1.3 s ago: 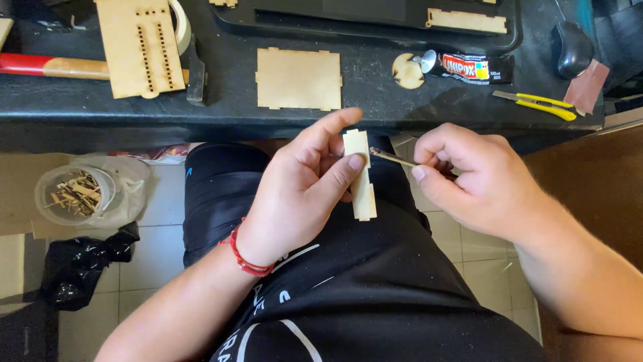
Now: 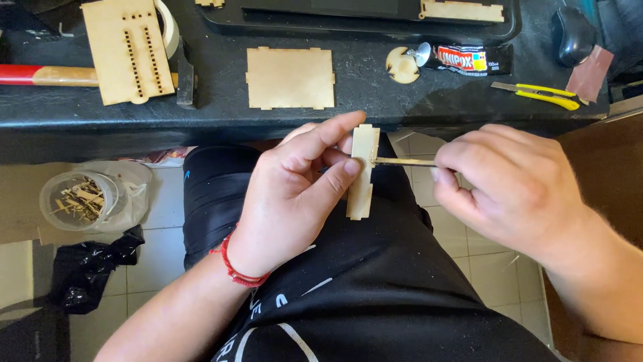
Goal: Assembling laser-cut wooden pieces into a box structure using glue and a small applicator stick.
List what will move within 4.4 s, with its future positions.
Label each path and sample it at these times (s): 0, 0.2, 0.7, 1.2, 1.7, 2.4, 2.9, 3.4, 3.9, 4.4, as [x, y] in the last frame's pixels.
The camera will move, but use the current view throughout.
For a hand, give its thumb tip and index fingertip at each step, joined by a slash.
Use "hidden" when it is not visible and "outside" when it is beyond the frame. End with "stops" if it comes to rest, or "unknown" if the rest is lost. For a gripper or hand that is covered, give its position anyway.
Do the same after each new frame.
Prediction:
narrow notched wooden piece: [362, 172] [364, 173] [366, 175] [366, 177] [366, 171] [369, 167] [368, 161] [371, 154] [373, 147] [392, 118]
thin wooden applicator stick: [412, 162] [419, 149] [418, 156] [433, 141] [424, 149] [419, 163] [417, 180] [418, 171] [419, 182] [430, 83]
left hand: [355, 163]/[361, 116] [355, 164]/[361, 117] [359, 168]/[366, 121] [359, 169]/[366, 124] [359, 165]/[375, 130] [363, 161]/[375, 128] [360, 154]/[364, 113] [362, 148]/[364, 104] [362, 139]/[363, 97] [390, 105]/[389, 84]
right hand: [442, 152]/[446, 165] [444, 138]/[456, 155] [450, 142]/[453, 162] [460, 132]/[475, 144] [454, 140]/[460, 149] [451, 158]/[451, 164] [444, 173]/[453, 181] [441, 163]/[447, 180] [444, 174]/[452, 186] [444, 97]/[433, 92]

